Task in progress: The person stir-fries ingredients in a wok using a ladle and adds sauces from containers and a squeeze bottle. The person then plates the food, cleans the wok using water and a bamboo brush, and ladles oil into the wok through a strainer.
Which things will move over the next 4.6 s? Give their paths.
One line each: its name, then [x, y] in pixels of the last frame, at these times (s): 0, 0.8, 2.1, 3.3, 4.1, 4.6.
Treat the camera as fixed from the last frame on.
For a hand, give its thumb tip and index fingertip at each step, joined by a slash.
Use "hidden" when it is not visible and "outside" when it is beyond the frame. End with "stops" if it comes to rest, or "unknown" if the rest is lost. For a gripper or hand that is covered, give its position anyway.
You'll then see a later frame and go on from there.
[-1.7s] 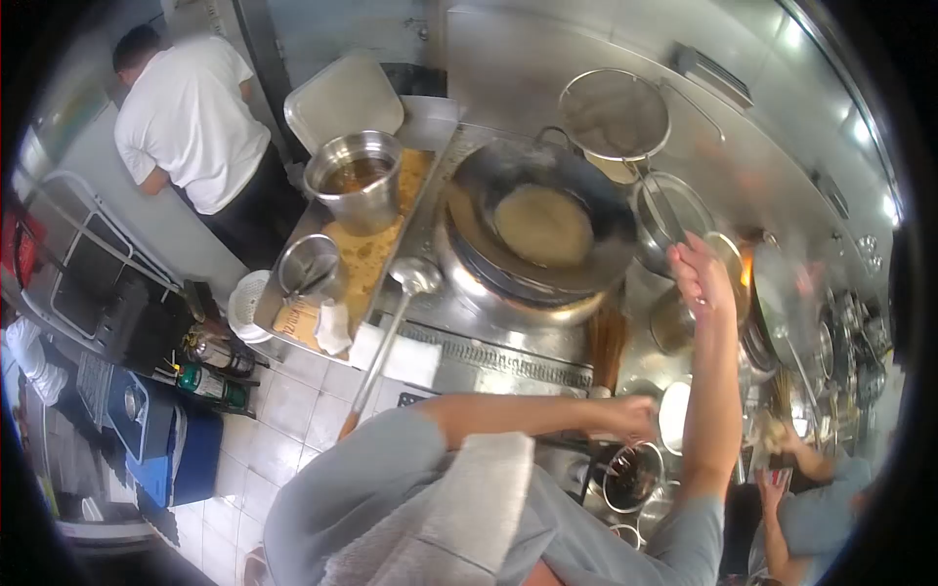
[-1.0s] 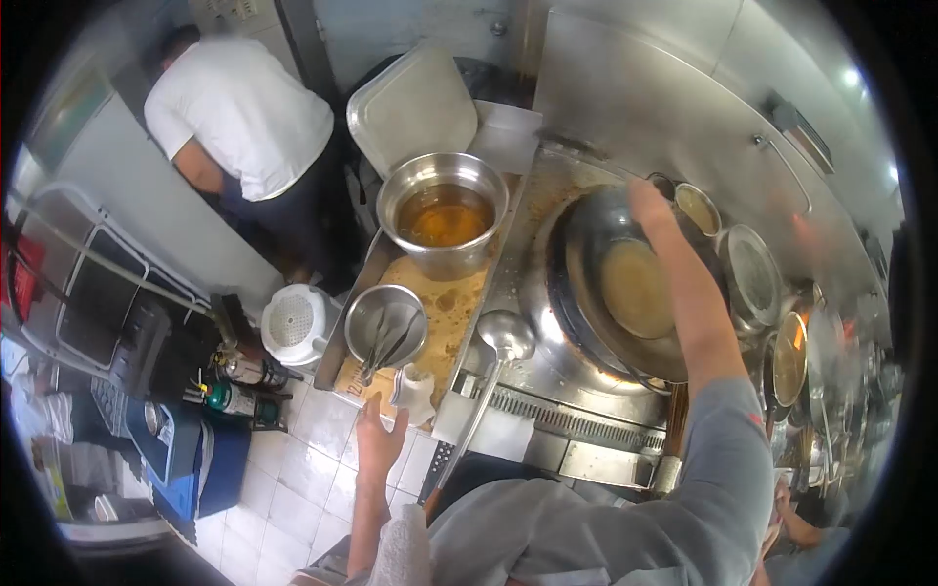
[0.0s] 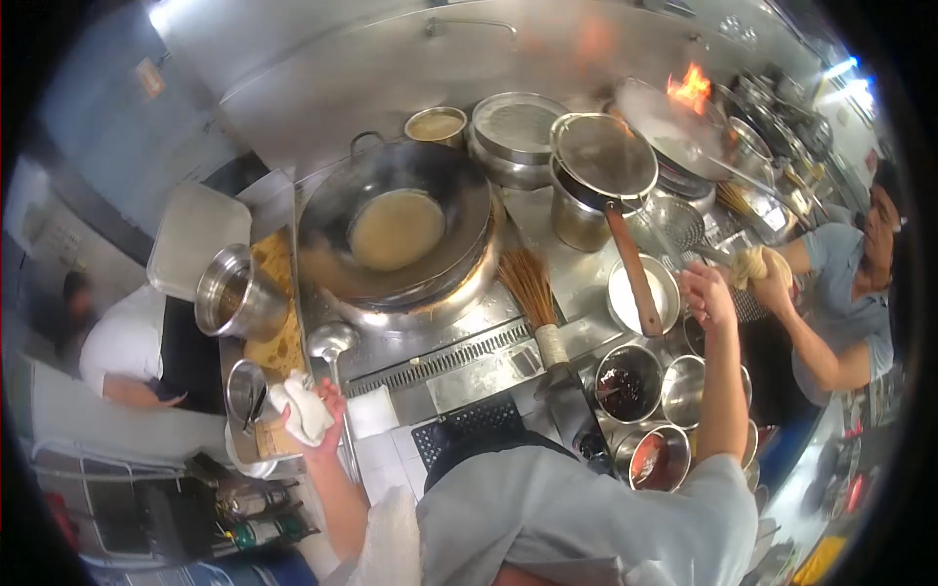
small bunched white cloth: [302, 407] [285, 439] [288, 432] [321, 445] [387, 308] [386, 294]
bamboo wok brush: [535, 303] [535, 303] [403, 243] [363, 218] [419, 175] [398, 249]
left hand: [283, 407]/[310, 383] [268, 435]/[293, 422] [263, 429]/[284, 393] [294, 445]/[317, 411] [369, 287]/[397, 290] [390, 286]/[394, 282]
right hand: [686, 270]/[681, 272] [648, 294]/[658, 261] [439, 254]/[429, 227] [387, 239]/[387, 214] [448, 190]/[441, 174] [435, 269]/[426, 237]

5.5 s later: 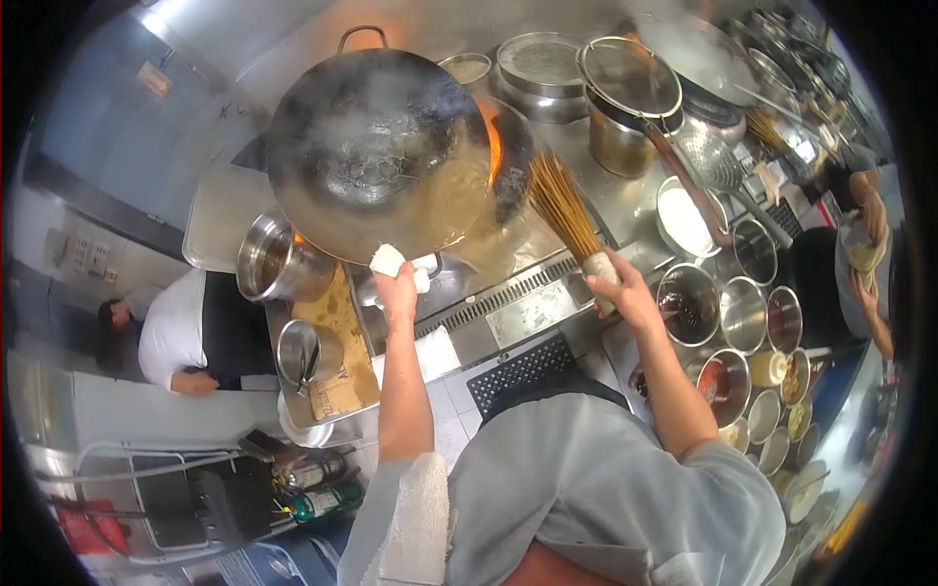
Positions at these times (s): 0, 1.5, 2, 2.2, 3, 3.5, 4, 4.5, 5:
small bunched white cloth: [399, 270] [430, 232] [420, 232] [424, 232] [390, 349] [401, 344] [380, 352] [364, 442] [368, 393]
bamboo wok brush: [572, 224] outside [470, 167] [434, 44] [421, 193] [431, 171] [432, 143] [439, 99] [447, 53]
black wok: [378, 155] [430, 161] stops
left hand: [406, 263]/[390, 251] [432, 221]/[442, 221] [427, 220]/[431, 222] [426, 217]/[434, 221] [387, 335]/[398, 330] [402, 338]/[407, 329] [386, 344]/[391, 335] [365, 435]/[355, 421] [380, 387]/[378, 375]
right hand: [589, 278]/[598, 247] outside [484, 152]/[463, 135] [455, 75]/[447, 54] [445, 184]/[430, 170] [454, 169]/[448, 152] [443, 151]/[431, 137] [386, 273]/[373, 265] [460, 115]/[455, 102]

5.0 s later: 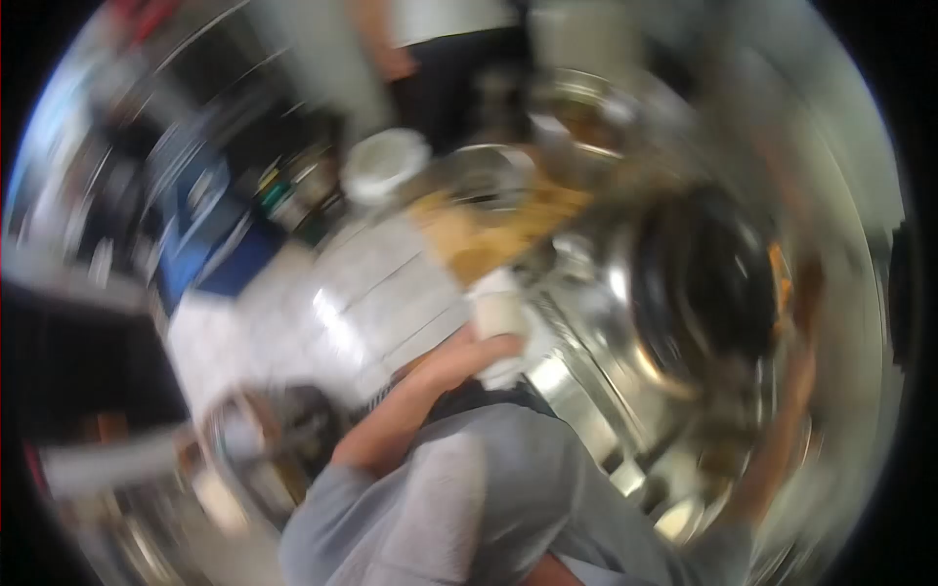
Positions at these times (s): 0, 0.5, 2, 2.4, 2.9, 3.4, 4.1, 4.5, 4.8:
fine mesh strainer with metal handle: [784, 465] [784, 465] [798, 489] [808, 324] [803, 297] [769, 363] [721, 277] stops
large skimmer with wooden handle: [775, 467] [775, 467] [794, 488] [794, 316] [792, 309] [759, 367] [712, 284] stops
small bunched white cloth: [498, 322] [514, 320] [617, 447] [596, 402] [540, 344] [558, 362] [437, 316] [435, 380] [518, 391]
bamboo wok brush: [806, 300] [797, 335] [664, 436] stops
long steel ladle with wooden grip: [540, 285] [540, 285] [540, 285] [540, 285] [540, 285] [540, 285] [540, 285] [502, 298] [642, 222]
left hand: [517, 344]/[520, 325] [537, 343]/[540, 326] [635, 474]/[626, 476] [615, 431]/[620, 431] [559, 359]/[566, 363] [578, 381]/[582, 389] [458, 332]/[459, 322] [457, 411]/[463, 384] [558, 442]/[578, 406]
right hand: [763, 338]/[771, 325] [780, 380]/[797, 364] [700, 550]/[711, 542] [710, 477]/[726, 453] [715, 431]/[726, 423] [689, 480]/[694, 449] [710, 347]/[700, 340] [644, 353]/[605, 343] [595, 406]/[606, 365]

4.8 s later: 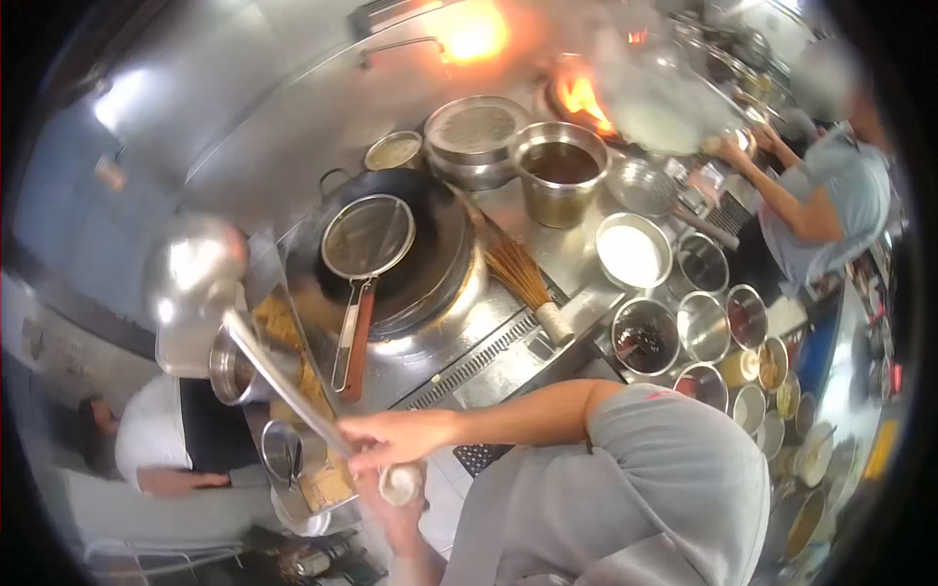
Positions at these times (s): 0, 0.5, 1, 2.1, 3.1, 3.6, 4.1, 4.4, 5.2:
small bunched white cloth: [399, 481] [430, 420] [434, 409] [445, 418] stops
long steel ladle with wooden grip: [271, 374] [605, 196] [600, 187] [462, 252] [598, 174] [605, 160] [504, 179] [464, 245] [592, 171]
left hand: [424, 465]/[391, 447] [443, 415]/[433, 410] [451, 410]/[413, 401] [441, 421]/[397, 405] [454, 320]/[435, 306] [477, 530]/[470, 527] [477, 531]/[478, 531] [477, 536]/[479, 535] [475, 526]/[476, 523]
right hand: [359, 454]/[344, 433] [603, 221]/[605, 216] [604, 179]/[600, 183] [474, 261]/[471, 267] [604, 173]/[613, 176] [609, 146]/[592, 165] [514, 176]/[498, 191] [465, 277]/[472, 275] [597, 178]/[610, 183]

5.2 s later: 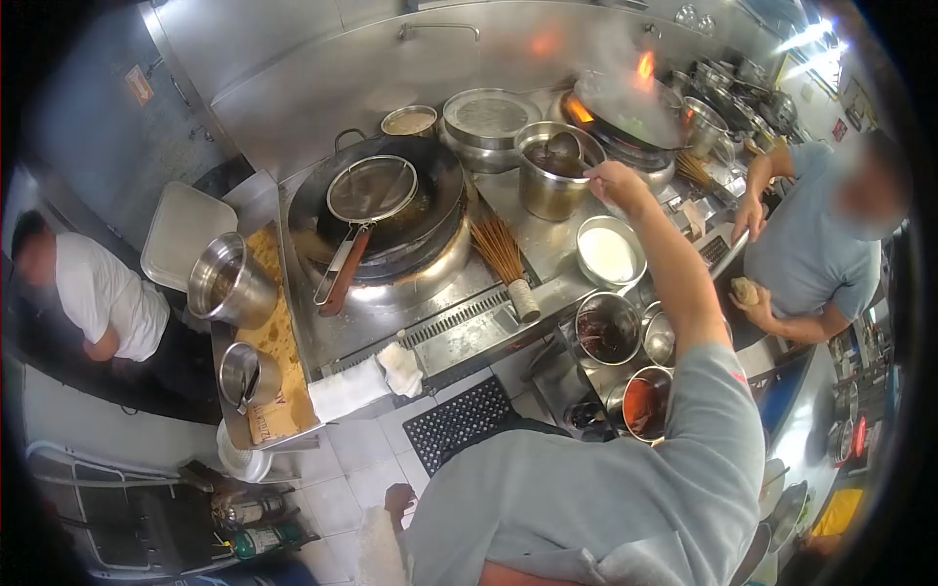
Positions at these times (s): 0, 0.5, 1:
long steel ladle with wooden grip: [586, 167] [598, 163] [523, 151]
left hand: [412, 494]/[413, 491] [411, 511]/[408, 510] [413, 511]/[411, 510]
right hand: [589, 171]/[600, 178] [604, 145]/[605, 154] [543, 136]/[515, 156]

